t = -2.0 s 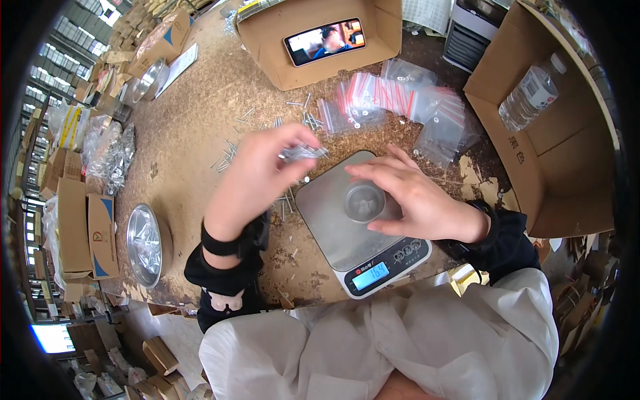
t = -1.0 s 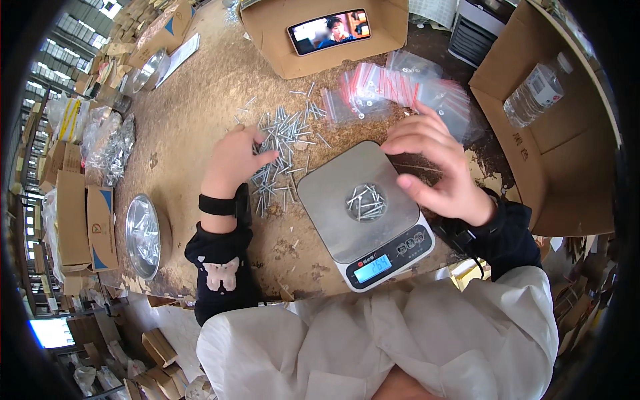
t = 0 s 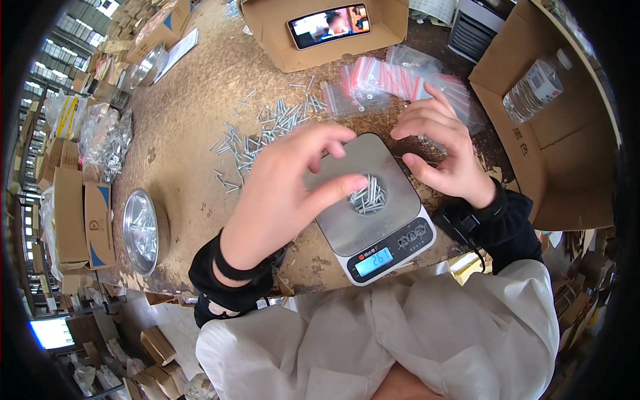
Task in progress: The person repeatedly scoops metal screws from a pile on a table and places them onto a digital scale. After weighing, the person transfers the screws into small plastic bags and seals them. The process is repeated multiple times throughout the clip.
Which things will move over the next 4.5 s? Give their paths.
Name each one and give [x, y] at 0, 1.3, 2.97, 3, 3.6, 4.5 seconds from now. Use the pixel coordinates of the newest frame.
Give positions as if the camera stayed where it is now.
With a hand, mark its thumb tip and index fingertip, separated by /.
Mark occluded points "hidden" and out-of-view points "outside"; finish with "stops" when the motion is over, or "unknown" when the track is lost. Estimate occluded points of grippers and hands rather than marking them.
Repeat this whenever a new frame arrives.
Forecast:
small clear zip bag: hidden [418, 136] [421, 133] [421, 133] [391, 223] [395, 246]
left hand: [354, 179]/[351, 141] [372, 199]/[360, 185] [300, 150]/[290, 145] [319, 165]/[308, 158] [381, 250]/[386, 188] [394, 286]/[376, 269]
right hand: [410, 149]/[406, 138] [417, 124]/[426, 121] [422, 120]/[430, 117] [422, 119]/[430, 116] [458, 218]/[446, 211] [394, 280]/[381, 271]

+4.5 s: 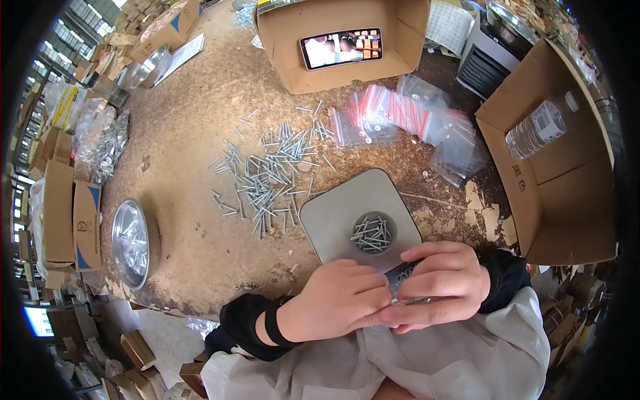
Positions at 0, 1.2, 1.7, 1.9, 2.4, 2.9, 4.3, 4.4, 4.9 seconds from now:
small clear plastic cup: [373, 233] [373, 233] [373, 233] [373, 233] [398, 246] [403, 275] [379, 233] stops
handful of metal screws: [371, 234] [371, 234] [371, 234] [371, 234] [391, 246] [374, 280] [314, 278] [317, 288] [385, 321]
small clear zip bag: [398, 287] [386, 321] [334, 286] [304, 237] [363, 255] [373, 280] [309, 280] [314, 289] [386, 318]
left hand: [393, 323]/[377, 307] [382, 312]/[382, 306] [362, 323]/[369, 279] [337, 237]/[320, 216] [374, 268]/[372, 234] [396, 302]/[401, 267] [359, 301]/[338, 235] [362, 318]/[349, 236] [406, 343]/[412, 301]
right hand: [397, 321]/[386, 313] [405, 327]/[412, 334] [401, 304]/[394, 251] [394, 260]/[383, 180] [398, 268]/[381, 195] [393, 323]/[376, 225] [387, 254]/[379, 216] [384, 260]/[377, 223] [405, 320]/[414, 311]

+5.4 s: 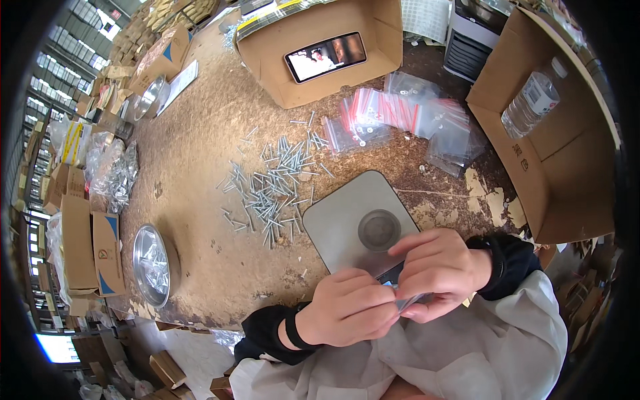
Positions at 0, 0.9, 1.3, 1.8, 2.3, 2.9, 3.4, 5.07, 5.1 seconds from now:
small clear plastic cup: [379, 230] [379, 230] [379, 230] [379, 230] [379, 230] [380, 231] [394, 233] [372, 236] [372, 236]
handful of metal screws: [327, 311] [241, 291] hidden hidden hidden hidden hidden hidden hidden
small clear zip bag: [403, 298] [237, 288] [158, 272] hidden hidden hidden hidden hidden hidden
handful of metal screws: hidden hidden hidden [255, 199] [269, 192] [300, 197] [388, 236] [372, 235] [372, 235]
left hand: [396, 311]/[393, 305] [187, 275]/[197, 271] [169, 264]/[168, 268] [268, 211]/[246, 184] [273, 200]/[265, 185] [307, 195]/[309, 181] [377, 245]/[384, 234] [246, 179]/[238, 178] [246, 179]/[237, 178]
right hand: [400, 305]/[405, 296] [410, 287]/[428, 284] [398, 292]/[414, 284] [400, 273]/[414, 267] [399, 271]/[412, 264] [390, 252]/[367, 206] [387, 251]/[368, 209] [408, 212]/[408, 202] [404, 217]/[401, 204]

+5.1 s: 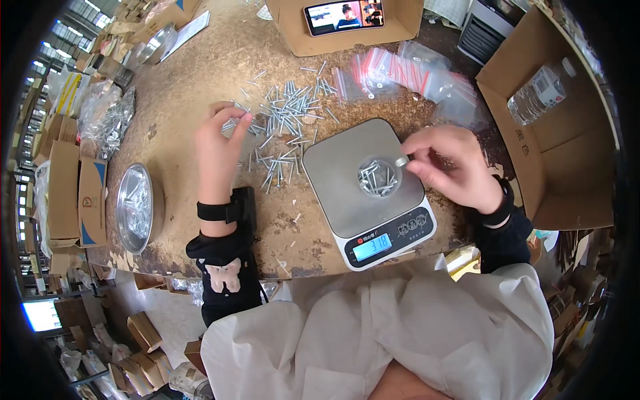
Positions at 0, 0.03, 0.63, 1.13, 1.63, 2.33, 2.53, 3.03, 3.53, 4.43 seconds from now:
small clear zip bag: hidden hidden hidden [450, 114] [371, 166] [357, 160] [360, 147] [361, 209] [367, 230] [351, 225]
small clear zip bag: hidden hidden hidden hidden [403, 143] [433, 130] stops
left hand: [247, 116]/[239, 116] [248, 116]/[238, 116] [367, 185]/[353, 172] [247, 109]/[232, 97] [385, 227]/[382, 195] [341, 188]/[335, 184] [336, 174]/[332, 168] [373, 240]/[341, 232] [349, 224]/[334, 225] [356, 200]/[366, 159]
right hand: [414, 161]/[415, 150] [410, 164]/[408, 150] [434, 133]/[433, 127] [453, 129]/[462, 124] [405, 194]/[424, 190] [410, 183]/[415, 174] [396, 170]/[410, 165] [374, 244]/[385, 218] [380, 246]/[399, 233] [371, 246]/[363, 229]

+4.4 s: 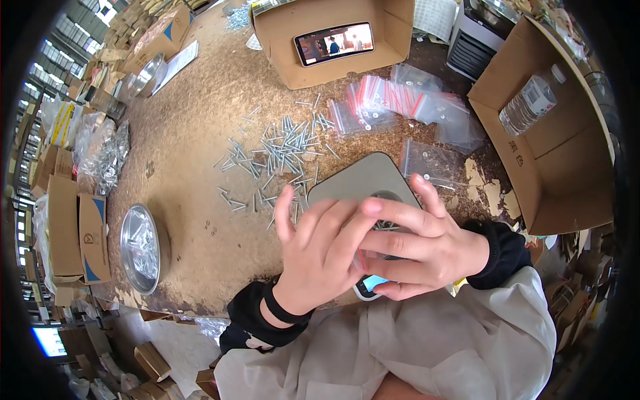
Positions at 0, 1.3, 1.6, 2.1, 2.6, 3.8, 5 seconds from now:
small clear plastic cup: [385, 210] [396, 213] [401, 255] [398, 251] [385, 195] stops
handful of metal screws: [384, 225] [390, 215] [384, 251] [371, 255] [355, 244] hidden hidden
small clear zip bag: [362, 262] [343, 224] [376, 252] [370, 254] [356, 244] [390, 251] [136, 243]
left hand: [365, 238]/[373, 202] [351, 227]/[349, 198] [404, 275]/[402, 236] [402, 282]/[406, 225] [387, 256]/[376, 248] [383, 261]/[382, 257] [129, 239]/[132, 239]
right hand: [382, 278]/[373, 264] [398, 236]/[364, 172] [395, 272]/[361, 211] [391, 281]/[364, 205] [395, 217]/[374, 168] [392, 258]/[397, 246] [403, 254]/[421, 247]

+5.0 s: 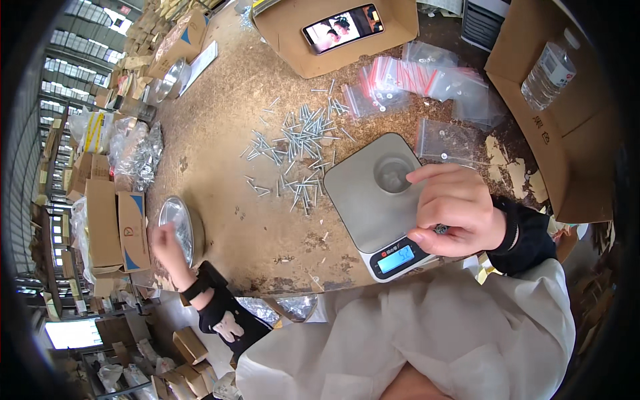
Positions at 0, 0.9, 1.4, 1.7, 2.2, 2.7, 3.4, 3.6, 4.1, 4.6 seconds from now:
small clear plastic cup: [393, 174] [393, 174] [393, 174] [394, 175] [396, 187] [393, 188] stops
handful of metal screws: [305, 125] [316, 120] [317, 119] [307, 114] [390, 164] [391, 189] stops
left hand: [168, 224]/[170, 224] [332, 136]/[314, 108] [319, 123]/[317, 116] [311, 115]/[303, 112] [392, 172]/[399, 158] [365, 189]/[366, 163] [370, 184]/[367, 169] [312, 161]/[295, 137] [308, 177]/[301, 162] [291, 155]/[289, 148]
right hand: [407, 234]/[425, 227] [407, 213]/[419, 211] [410, 202]/[423, 201] [410, 188]/[412, 164] [403, 208]/[386, 161] [398, 214]/[377, 145] [415, 152]/[408, 116] [418, 154]/[410, 121] [414, 152]/[411, 129] [418, 146]/[412, 130]

